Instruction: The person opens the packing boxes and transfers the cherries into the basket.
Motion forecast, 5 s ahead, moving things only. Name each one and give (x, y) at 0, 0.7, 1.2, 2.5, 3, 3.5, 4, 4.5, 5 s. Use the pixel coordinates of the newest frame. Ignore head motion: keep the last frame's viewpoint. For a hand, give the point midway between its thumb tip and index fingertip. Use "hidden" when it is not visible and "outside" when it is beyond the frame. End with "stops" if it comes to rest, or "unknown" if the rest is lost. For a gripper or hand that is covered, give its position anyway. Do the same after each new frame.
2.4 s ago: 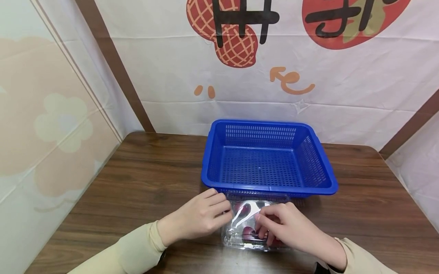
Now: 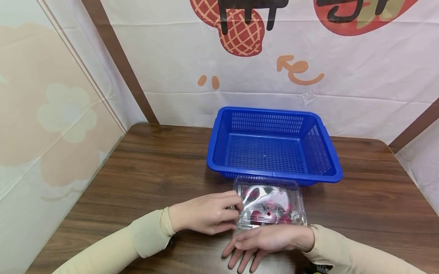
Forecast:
right hand: (221, 249) (218, 238) (218, 234) (223, 227) stops

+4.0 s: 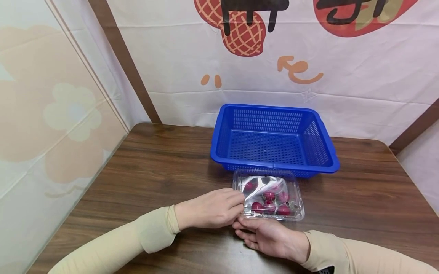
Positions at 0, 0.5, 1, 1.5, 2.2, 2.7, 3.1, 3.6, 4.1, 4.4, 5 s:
left hand: (230, 212) (229, 211) (229, 210) (230, 207) (249, 208) (266, 215) (283, 221) (289, 219) (289, 216) stops
right hand: (228, 218) (228, 218) (228, 218) (228, 218) (251, 234) (266, 237) (278, 234) (289, 222) (295, 218) stops

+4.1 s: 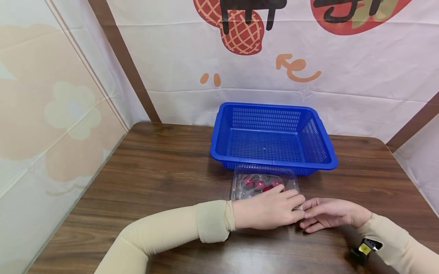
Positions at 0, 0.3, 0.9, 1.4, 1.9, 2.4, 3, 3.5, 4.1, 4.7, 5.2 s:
left hand: (289, 212) (288, 212) (286, 210) (291, 213) (287, 210) (282, 212) (286, 213) (288, 209) (290, 207) (272, 202) (266, 194)
right hand: (294, 215) (294, 214) (293, 214) (292, 216) (293, 215) (292, 216) (292, 217) (293, 216) (287, 210) (286, 206) (286, 206)

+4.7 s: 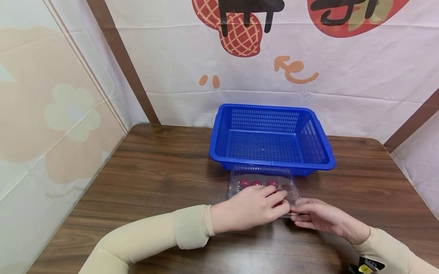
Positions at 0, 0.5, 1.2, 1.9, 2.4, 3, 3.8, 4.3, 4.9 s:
clear plastic clamshell box: (263, 193) (263, 194) (267, 196) (267, 203) (265, 207) (258, 209) (250, 211) (247, 212) (247, 214)
left hand: (271, 202) (265, 195) (265, 182) (259, 173) (245, 169) (225, 169) (208, 172) (196, 180) (190, 189)
right hand: (285, 207) (285, 206) (289, 206) (296, 207) (300, 207) (292, 200) (286, 196) (284, 194) (283, 193)

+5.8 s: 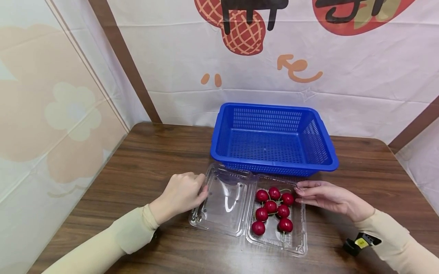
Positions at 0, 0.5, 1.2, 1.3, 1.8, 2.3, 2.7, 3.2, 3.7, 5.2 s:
red cherry with stem: (285, 225) (285, 225) (285, 225) (285, 225) (285, 225) (285, 225) (285, 225) (285, 225) (285, 225) (281, 211)
left hand: (192, 187) (195, 186) (196, 185) (196, 186) (197, 188) (198, 187) (205, 181) (232, 187) (242, 198) (242, 199)
right hand: (291, 189) (292, 186) (290, 181) (289, 180) (289, 180) (289, 180) (290, 178) (295, 180) (298, 179) (272, 213)

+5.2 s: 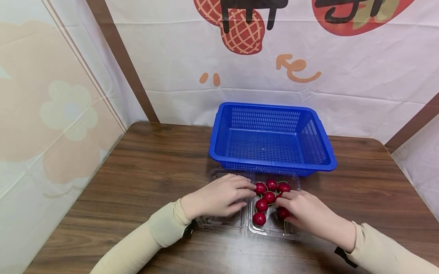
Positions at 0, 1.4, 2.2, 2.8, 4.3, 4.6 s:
red cherry with stem: (283, 213) (280, 210) (288, 194) (292, 172) (271, 130) (262, 126)
right hand: (271, 213) (269, 213) (273, 196) (276, 173) (256, 135) (248, 132)

